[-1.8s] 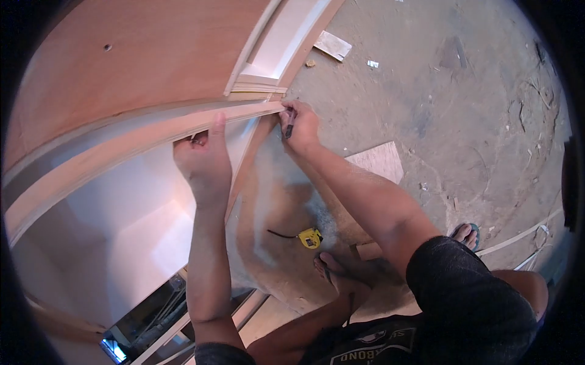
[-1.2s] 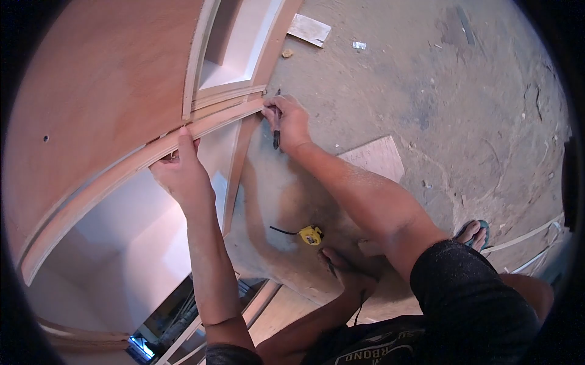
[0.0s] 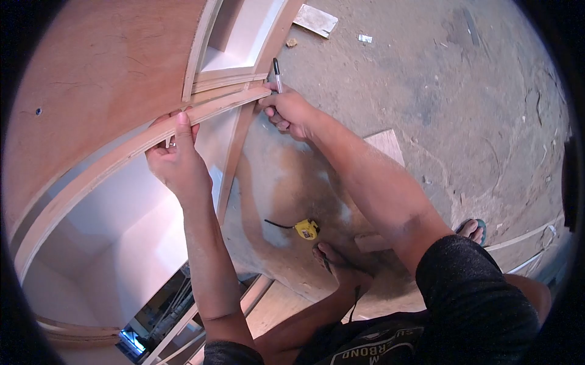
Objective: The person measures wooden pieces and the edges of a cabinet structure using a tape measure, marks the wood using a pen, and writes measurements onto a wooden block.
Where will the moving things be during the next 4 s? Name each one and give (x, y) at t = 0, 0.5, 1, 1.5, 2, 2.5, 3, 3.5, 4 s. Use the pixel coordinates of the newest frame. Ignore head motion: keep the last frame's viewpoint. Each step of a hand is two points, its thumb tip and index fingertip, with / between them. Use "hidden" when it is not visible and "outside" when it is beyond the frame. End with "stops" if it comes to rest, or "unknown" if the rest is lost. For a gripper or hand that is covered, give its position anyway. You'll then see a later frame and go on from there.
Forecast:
long thin wooden strip: (133, 147) (132, 144) (133, 138) (134, 137) (139, 134) stops
black-capped marker pen: (278, 78) (278, 77) (276, 75) (275, 75) (276, 76) (275, 76) (276, 78) (276, 77) (302, 75)
left hand: (182, 114)/(171, 112) (184, 112)/(164, 111) (215, 101)/(185, 96) (216, 104)/(185, 95) (216, 102)/(189, 97) (218, 100)/(185, 97) (218, 101)/(183, 96) stops
right hand: (263, 103)/(262, 90) (264, 99)/(262, 90) (263, 98)/(261, 90) (265, 98)/(260, 93) (264, 97)/(260, 90) (264, 96)/(262, 89) (265, 97)/(263, 90) (265, 96)/(262, 91) (277, 72)/(278, 82)

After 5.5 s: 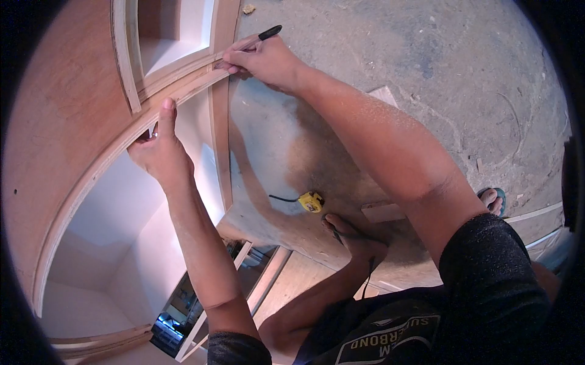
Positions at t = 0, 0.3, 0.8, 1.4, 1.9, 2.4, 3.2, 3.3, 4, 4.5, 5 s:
long thin wooden strip: (112, 153) (111, 153) (157, 200) (248, 192) (236, 200) stops
black-capped marker pen: (249, 46) (248, 46) (290, 105) hidden hidden (262, 216) hidden hidden hidden hidden hidden
yellow tape measure: (311, 202) (311, 202) (311, 202) (309, 205) (279, 236) (271, 234) (307, 208) stops
small rectangular wooden block: (383, 213) (383, 213) (383, 213) (383, 213) (383, 213) (383, 213) (369, 208) (354, 202) hidden hidden hidden
left hand: (169, 100)/(141, 102) (170, 100)/(142, 102) (218, 203)/(201, 190) (272, 214)/(268, 202) (260, 233)/(264, 212) (274, 245)/(267, 204) (298, 216)/(283, 193) (273, 220)/(265, 203) unknown
right hand: (226, 58)/(225, 60) (226, 56)/(225, 59) (296, 124)/(295, 121) (317, 214)/(309, 197) (287, 256)/(271, 231) (273, 246)/(266, 234) (376, 218)/(354, 197) (363, 213)/(345, 188) unknown

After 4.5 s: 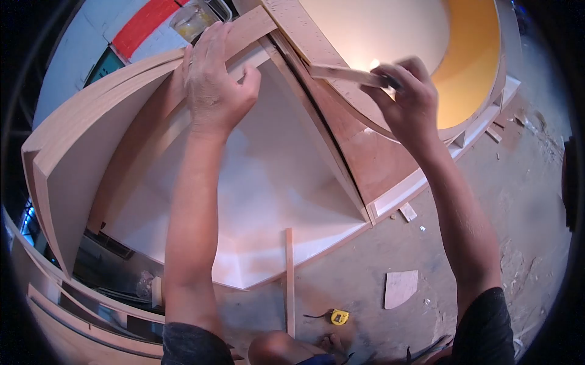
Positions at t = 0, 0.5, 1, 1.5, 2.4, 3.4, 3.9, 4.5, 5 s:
black-capped marker pen: (391, 82) (466, 149) (453, 142) (318, 51) (353, 57) (262, 99) (269, 92) (260, 106) (389, 211)
small rectangular wooden block: (349, 75) (427, 121) (410, 121) (276, 54) (254, 44) (256, 47) (258, 46) (257, 46) (319, 183)
left hand: (253, 62)/(234, 23) (267, 37)/(249, 15) (249, 50)/(248, 17) (254, 81)/(254, 20) (245, 59)/(240, 48) (249, 58)/(242, 49) (253, 59)/(243, 49) (249, 60)/(241, 50) (295, 190)/(303, 182)
right hand: (366, 86)/(372, 71) (435, 137)/(444, 126) (421, 131)/(429, 114) (307, 55)/(302, 37) (307, 42)/(317, 47) (258, 76)/(264, 61) (260, 78)/(267, 73) (257, 79)/(260, 70) (372, 186)/(369, 185)

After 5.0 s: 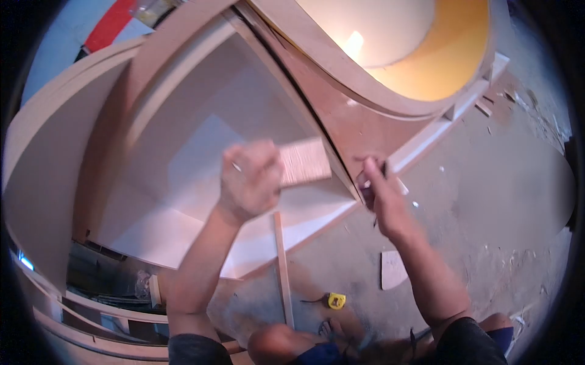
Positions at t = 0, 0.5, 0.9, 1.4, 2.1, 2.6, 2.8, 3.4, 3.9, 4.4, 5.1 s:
black-capped marker pen: (380, 190) (390, 263) (377, 299) (362, 270) (380, 219) (423, 184) (415, 173) (378, 209) (385, 231) (379, 208) (368, 197)
yellow tape measure: (335, 300) (335, 300) (339, 298) (339, 287) (322, 198) (334, 210) (368, 224) (368, 215) (382, 227) (375, 206) (369, 191)
small rectangular wooden block: (298, 163) (382, 280) (381, 311) stops
left hand: (272, 174)/(280, 164) (330, 289)/(325, 271) (338, 309)/(341, 293) (336, 295)/(342, 281) (336, 201)/(327, 185) (338, 208)/(334, 209) (363, 220)/(361, 224) (345, 177)/(350, 177) (292, 109)/(283, 102) (271, 34)/(238, 28) (240, 22)/(238, 27)
right hand: (359, 163)/(356, 162) (382, 271)/(379, 266) (378, 304)/(379, 302) (355, 276)/(356, 278) (375, 206)/(375, 205) (418, 175)/(417, 171) (403, 180)/(399, 174) (357, 231)/(358, 202) (375, 227)/(376, 225) (370, 202)/(371, 201) (360, 191)/(361, 190)

